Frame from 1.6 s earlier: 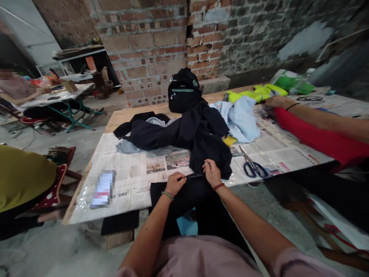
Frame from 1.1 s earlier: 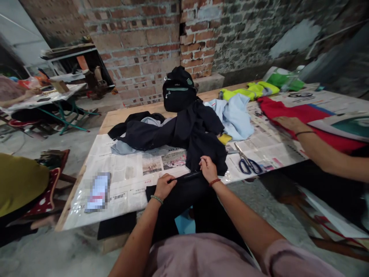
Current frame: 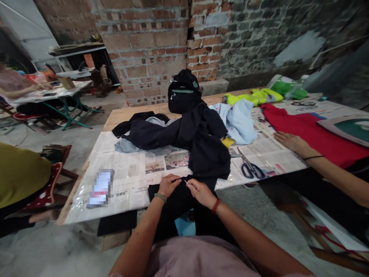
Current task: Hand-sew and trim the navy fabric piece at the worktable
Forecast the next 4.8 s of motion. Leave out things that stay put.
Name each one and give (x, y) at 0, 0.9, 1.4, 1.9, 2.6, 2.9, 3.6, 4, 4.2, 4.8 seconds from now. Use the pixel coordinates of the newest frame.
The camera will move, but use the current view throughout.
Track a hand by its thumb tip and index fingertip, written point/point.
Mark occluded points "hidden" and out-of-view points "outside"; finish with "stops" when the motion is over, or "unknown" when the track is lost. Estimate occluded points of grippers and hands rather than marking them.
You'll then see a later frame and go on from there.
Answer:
sewing needle with thread: (186, 182) (184, 181) (182, 179) (181, 178) (182, 175) (182, 176) (184, 176) (182, 177) (182, 177) (184, 174)
right hand: (187, 186)/(185, 186) (187, 184)/(184, 186) (184, 182)/(182, 184) (184, 181)/(180, 181) (182, 174)/(180, 173) (184, 176)/(182, 174) (183, 172)/(185, 174) (181, 175)/(182, 176) (181, 173)/(183, 174) (184, 166)/(187, 168)

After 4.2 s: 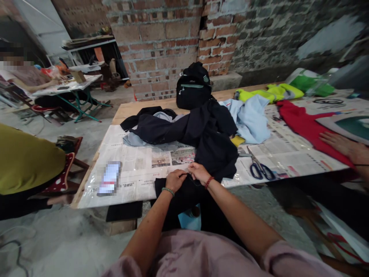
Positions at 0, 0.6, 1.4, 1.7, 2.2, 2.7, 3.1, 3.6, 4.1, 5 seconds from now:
sewing needle with thread: (188, 172) (190, 170) (200, 153) (205, 151) (206, 156) (195, 166) (194, 168) (190, 178) (189, 179) (185, 178)
left hand: (185, 175)/(188, 174) (186, 176)/(188, 175) (186, 176)/(188, 175) (186, 176)/(187, 175) (186, 176)/(187, 174) (181, 180)/(183, 179) (182, 181)/(184, 181) (183, 183)/(184, 183) (183, 183)/(185, 183) (182, 181)/(185, 181)
right hand: (187, 168)/(189, 169) (191, 162)/(193, 164) (204, 153)/(201, 152) (210, 149)/(209, 148) (215, 148)/(215, 149) (197, 165)/(195, 163) (195, 167)/(193, 165) (192, 179)/(188, 180) (194, 181)/(189, 183) (191, 179)/(188, 182)

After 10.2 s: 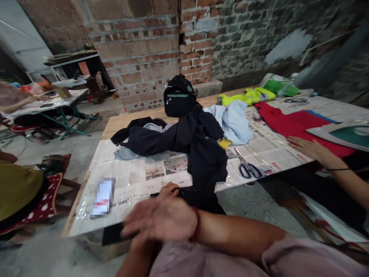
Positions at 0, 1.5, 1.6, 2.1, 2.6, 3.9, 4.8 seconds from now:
right hand: (155, 199)/(139, 209) (210, 184)/(215, 188) (210, 184)/(215, 188) (212, 182)/(216, 187) (216, 181)/(221, 184) (276, 161)/(282, 160) (265, 162)/(271, 162)

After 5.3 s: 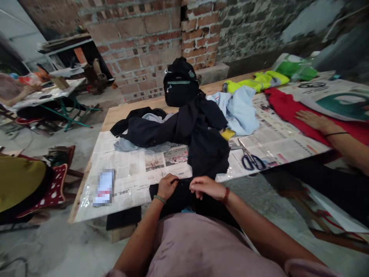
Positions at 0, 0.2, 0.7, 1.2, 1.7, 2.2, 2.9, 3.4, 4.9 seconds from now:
sewing needle with thread: hidden (184, 186) (181, 178) (177, 177) (175, 175) (174, 165) (188, 157) (201, 167) (185, 186)
right hand: (191, 187)/(191, 189) (184, 189)/(182, 186) (182, 178)/(182, 180) (179, 177)/(176, 179) (178, 175)/(174, 178) (175, 162)/(177, 163) (193, 153)/(193, 153) (201, 166)/(200, 167) (186, 189)/(187, 191)

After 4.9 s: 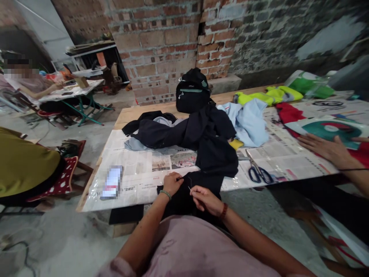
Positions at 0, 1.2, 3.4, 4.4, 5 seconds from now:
navy fabric piece: (186, 191) (185, 193) (194, 193) (191, 192) (191, 193)
sewing needle with thread: (190, 189) (187, 180) (190, 181) (185, 176) (186, 174)
right hand: (191, 192)/(191, 194) (189, 182)/(188, 183) unknown

